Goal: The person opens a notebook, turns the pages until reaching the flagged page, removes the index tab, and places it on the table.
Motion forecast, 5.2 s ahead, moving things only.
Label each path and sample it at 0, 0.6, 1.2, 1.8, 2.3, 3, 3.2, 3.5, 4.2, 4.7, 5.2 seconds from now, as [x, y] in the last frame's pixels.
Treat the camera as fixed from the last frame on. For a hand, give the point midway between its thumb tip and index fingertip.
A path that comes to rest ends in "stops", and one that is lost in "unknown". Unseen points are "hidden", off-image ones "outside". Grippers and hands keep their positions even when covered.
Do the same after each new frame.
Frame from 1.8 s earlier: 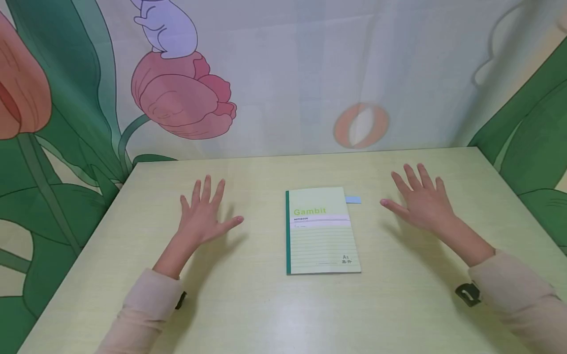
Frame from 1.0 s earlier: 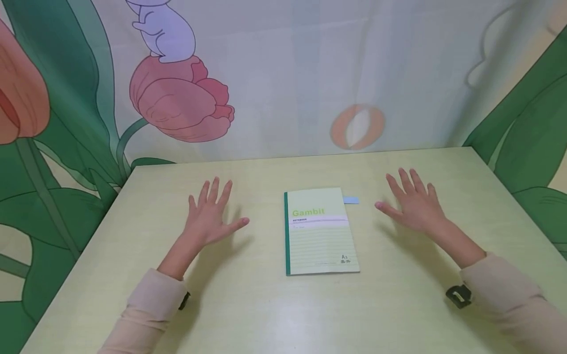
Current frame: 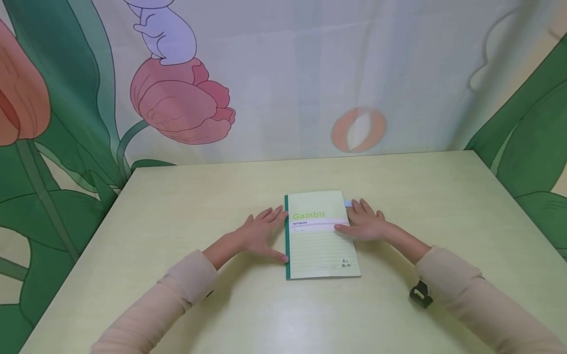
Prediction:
green Gambol notebook: [321, 235] [321, 233] [317, 231] [313, 236] [313, 237] [303, 236] [299, 236] [293, 234] [286, 233] stops
right hand: [337, 212] [336, 207] [327, 191] [307, 192] [290, 202] [292, 205] [299, 204] [315, 200] [318, 216] [310, 220] [297, 217]

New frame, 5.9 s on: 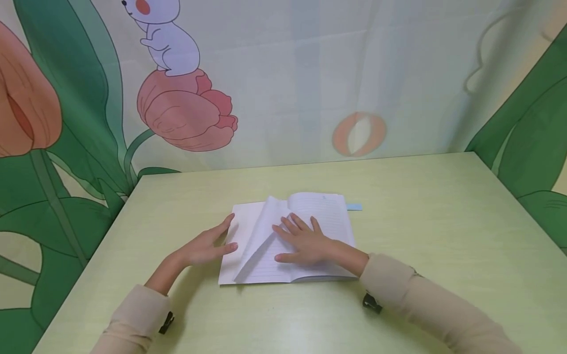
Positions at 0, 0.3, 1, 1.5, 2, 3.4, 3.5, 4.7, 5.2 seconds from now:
left hand: [240, 225] [240, 228] [241, 241] [240, 232] [240, 233] [240, 213] [239, 211] [243, 223] [243, 223]

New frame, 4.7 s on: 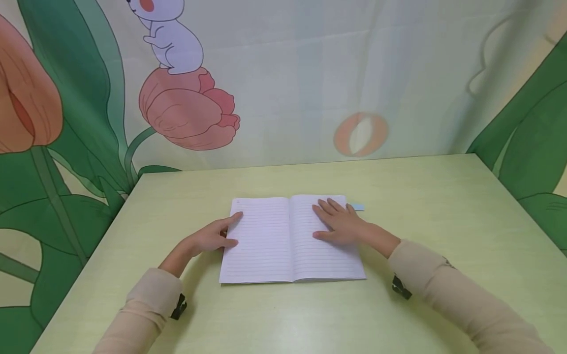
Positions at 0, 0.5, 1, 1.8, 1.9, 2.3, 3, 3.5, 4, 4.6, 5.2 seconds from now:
right hand: [311, 215] [328, 205] [329, 210] [316, 231] [311, 234] unknown

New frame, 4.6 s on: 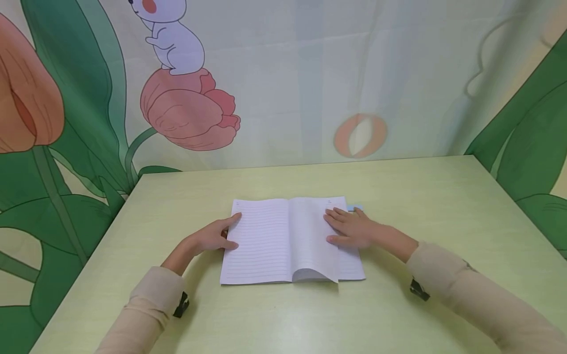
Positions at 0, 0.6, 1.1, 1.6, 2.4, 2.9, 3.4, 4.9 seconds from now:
right hand: [323, 222] [305, 238] [284, 251] unknown

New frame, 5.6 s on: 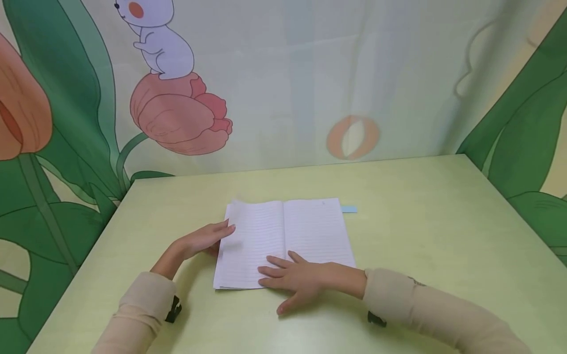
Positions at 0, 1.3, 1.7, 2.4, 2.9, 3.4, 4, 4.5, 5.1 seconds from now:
right hand: [269, 285] [322, 209] [325, 210] [324, 215] [315, 229] [317, 209] [281, 232] unknown

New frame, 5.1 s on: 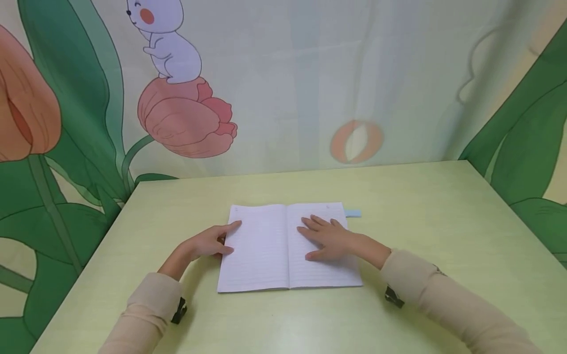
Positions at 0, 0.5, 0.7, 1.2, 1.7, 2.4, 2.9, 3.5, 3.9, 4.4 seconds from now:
right hand: [301, 235] [327, 215] [327, 216] [324, 224] [318, 238] [308, 211] [283, 215] [274, 251] [293, 235] [314, 224]

